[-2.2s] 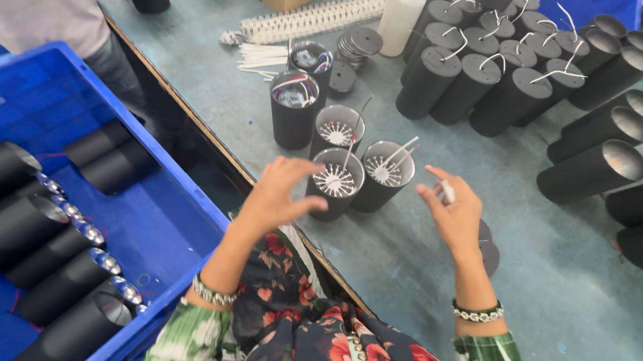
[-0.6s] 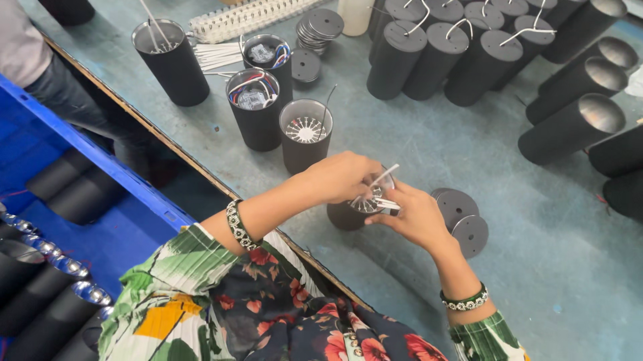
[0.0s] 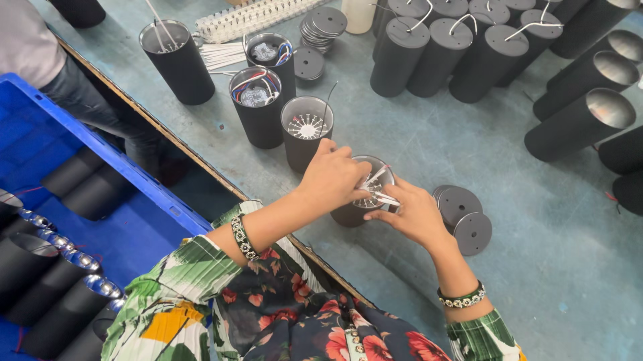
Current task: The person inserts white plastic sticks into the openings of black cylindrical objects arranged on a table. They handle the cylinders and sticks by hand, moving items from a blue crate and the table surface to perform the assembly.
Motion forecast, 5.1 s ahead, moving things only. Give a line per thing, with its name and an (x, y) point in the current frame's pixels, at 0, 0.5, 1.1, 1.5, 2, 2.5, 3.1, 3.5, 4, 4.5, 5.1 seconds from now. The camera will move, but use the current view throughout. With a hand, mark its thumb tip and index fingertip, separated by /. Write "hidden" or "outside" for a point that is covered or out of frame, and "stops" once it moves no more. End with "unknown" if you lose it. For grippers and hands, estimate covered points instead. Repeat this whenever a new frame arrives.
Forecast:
black cylinder with finned insert: (360, 195) (359, 193) (362, 193) (362, 193) (358, 194) (359, 193) (355, 186) (278, 192) (192, 81) stops
black cylinder with finned insert: (306, 133) (306, 133) (306, 133) (306, 133) (306, 133) (306, 133) (306, 133) (306, 133) (306, 133) (316, 136) (356, 205)
bunch of white sticks: (386, 200) (385, 199) (449, 180) (417, 178) (401, 180) (403, 177) (516, 120) (472, 191) (436, 200) (427, 191) (410, 187)
left hand: (366, 197)/(356, 181) (349, 194)/(354, 193) (371, 205)/(360, 195) (373, 205)/(363, 192) (379, 189)/(375, 184) (376, 196)/(363, 185) (343, 218)/(343, 189) (260, 200)/(249, 170) (205, 86)/(189, 67) (324, 145)/(328, 138) (375, 213)/(376, 205)
right hand: (366, 218)/(384, 201) (365, 218)/(376, 199) (409, 176)/(410, 167) (396, 181)/(395, 171) (389, 186)/(398, 170) (391, 180)/(397, 166) (466, 110)/(470, 104) (473, 164)/(448, 171) (440, 171)/(410, 182) (442, 161)/(421, 166) (437, 156)/(401, 154)

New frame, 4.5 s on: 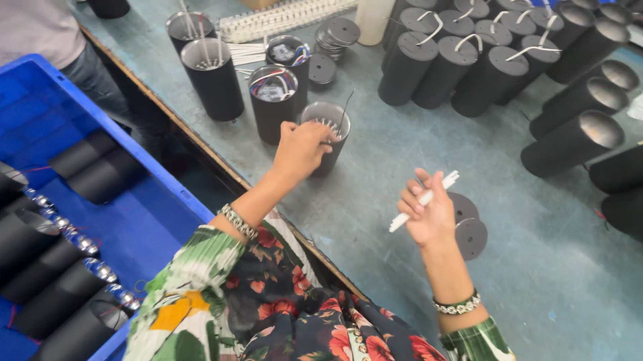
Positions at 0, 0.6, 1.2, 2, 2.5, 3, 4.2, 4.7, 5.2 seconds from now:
black cylinder with finned insert: (323, 139) (360, 205) (361, 203) (359, 201) (364, 203) (360, 203) (358, 209) stops
bunch of white sticks: (424, 201) (410, 194) (428, 206) (444, 209) (480, 216) (486, 212) (464, 202) (424, 212) (426, 211)
long white stick: hidden hidden (417, 189) (428, 190) (469, 190) (471, 189) (436, 185) (407, 194) (414, 194)
left hand: (330, 149)/(334, 142) (377, 215)/(377, 208) (370, 199)/(366, 194) (384, 213)/(375, 200) (393, 208)/(392, 200) (391, 207)/(390, 201) (379, 216)/(380, 210) (376, 213)/(375, 200) (372, 216)/(378, 199)
right hand: (440, 173)/(420, 176) (437, 166)/(403, 162) (403, 193)/(395, 191) (426, 190)/(421, 189) (466, 187)/(461, 188) (466, 186)/(461, 188) (422, 189)/(422, 189) (392, 196)/(396, 194) (390, 204)/(394, 200)

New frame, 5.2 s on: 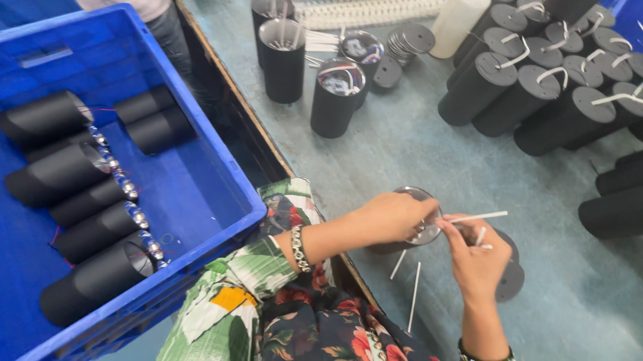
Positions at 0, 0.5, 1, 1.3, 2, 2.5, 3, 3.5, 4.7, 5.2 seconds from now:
bunch of white sticks: (481, 239) (478, 231) (469, 234) (468, 234) (451, 254) stops
long white stick: (472, 218) (473, 210) (465, 213) (464, 211) (447, 224) (458, 234) (458, 244) (432, 223) (439, 214) (438, 227)
left hand: (419, 228)/(430, 212) (414, 229)/(426, 210) (412, 230)/(429, 211) (420, 230)/(432, 212) (415, 237)/(413, 223) (421, 241)/(428, 233) (414, 246)/(426, 242) (417, 239)/(415, 223) (416, 234)/(406, 220) (412, 240)/(405, 228)
right hand: (443, 221)/(448, 218) (445, 214)/(450, 214) (440, 218)/(445, 218) (433, 222)/(438, 224) (412, 248)/(433, 227) (409, 249)/(444, 215) (411, 252)/(439, 212) (412, 252)/(439, 221) (409, 247)/(441, 211) (410, 251)/(441, 215)

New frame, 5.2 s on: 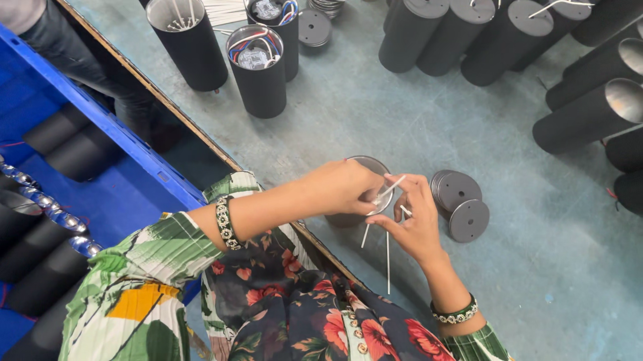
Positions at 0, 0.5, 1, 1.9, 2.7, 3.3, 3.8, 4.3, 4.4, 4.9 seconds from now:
bunch of white sticks: (406, 212) (407, 213) (407, 213) (407, 213) (407, 213) (415, 215) (419, 216) (421, 214) (419, 215) (416, 210)
long white stick: (390, 190) (401, 184) (404, 200) hidden hidden (379, 189) (387, 200) (384, 197) (384, 198) hidden
left hand: (368, 210)/(359, 199) (371, 213)/(374, 195) (364, 214)/(366, 209) (355, 210)/(359, 213) (364, 216)/(362, 206) (366, 215)/(364, 205) (367, 209)/(368, 198) (368, 212)/(369, 207) (368, 212)/(360, 207) (380, 195)/(379, 177)
right hand: (367, 222)/(389, 177) (366, 224)/(390, 179) (366, 226)/(389, 179) (365, 224)/(390, 179) (365, 226)/(388, 180) (375, 208)/(386, 189) (381, 202)/(383, 195) (383, 201)/(385, 193) (382, 202)/(384, 194) (386, 195)/(390, 192)

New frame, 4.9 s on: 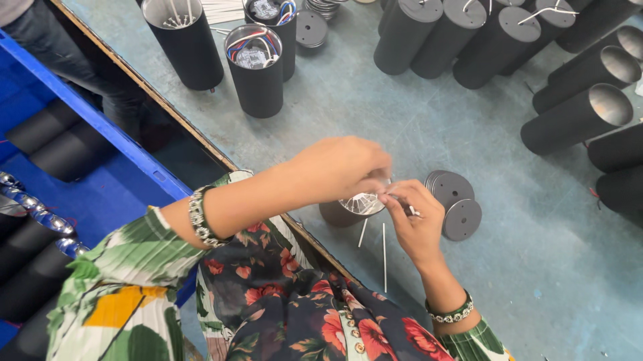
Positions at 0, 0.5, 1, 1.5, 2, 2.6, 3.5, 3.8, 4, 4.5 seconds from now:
bunch of white sticks: (413, 211) (404, 208) (419, 195) (437, 181) (435, 152) (430, 154) (462, 178) (466, 175) (462, 174) (461, 174)
long white stick: hidden hidden hidden hidden hidden (442, 136) (461, 152) (463, 149) (460, 150) (455, 150)
left hand: (379, 195)/(377, 177) (389, 190)/(382, 180) (384, 188)/(382, 176) (379, 163)/(374, 148) (391, 171)/(391, 169) (390, 150)/(388, 145) (368, 182)/(366, 179) (366, 175)/(365, 173) stops
right hand: (383, 196)/(387, 192) (380, 195)/(389, 193) (371, 200)/(375, 192) (418, 162)/(403, 161) (484, 118)/(428, 118) (411, 134)/(412, 132) (441, 152)/(438, 150) (444, 148)/(439, 148) (444, 149)/(439, 148) (437, 150)/(434, 148)

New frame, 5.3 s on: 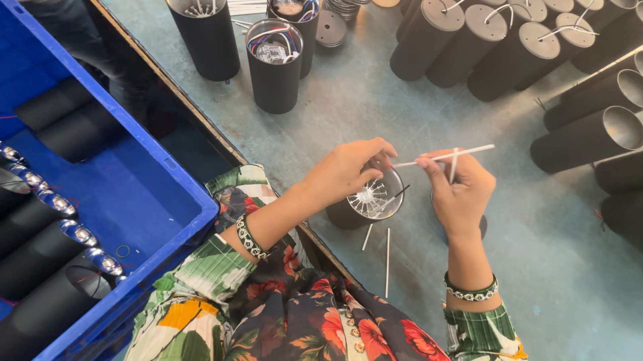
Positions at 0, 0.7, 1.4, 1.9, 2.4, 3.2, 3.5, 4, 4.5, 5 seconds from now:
bunch of white sticks: (453, 166) (443, 165) (426, 172) (400, 175) (382, 159) (372, 165) (386, 169) (438, 184) (431, 187) (406, 167)
long white stick: (443, 156) (432, 155) (422, 161) (403, 169) (385, 154) (380, 149) (381, 157) (386, 161) (397, 176) (390, 162)
left hand: (381, 174)/(391, 153) (378, 176)/(387, 153) (381, 168)/(386, 153) (372, 168)/(383, 149) (368, 157)/(368, 144) (363, 159)/(359, 148) (366, 172)/(377, 154) (387, 174)/(374, 164) (378, 175)/(374, 168) (375, 173)/(371, 165)
right hand: (421, 158)/(426, 156) (413, 157)/(418, 154) (399, 163)/(407, 158) (381, 174)/(383, 167) (372, 166)/(380, 161) (367, 168)/(377, 170) (374, 171)/(376, 168) (421, 170)/(410, 172) (406, 175)/(405, 173) (388, 177)/(391, 164)

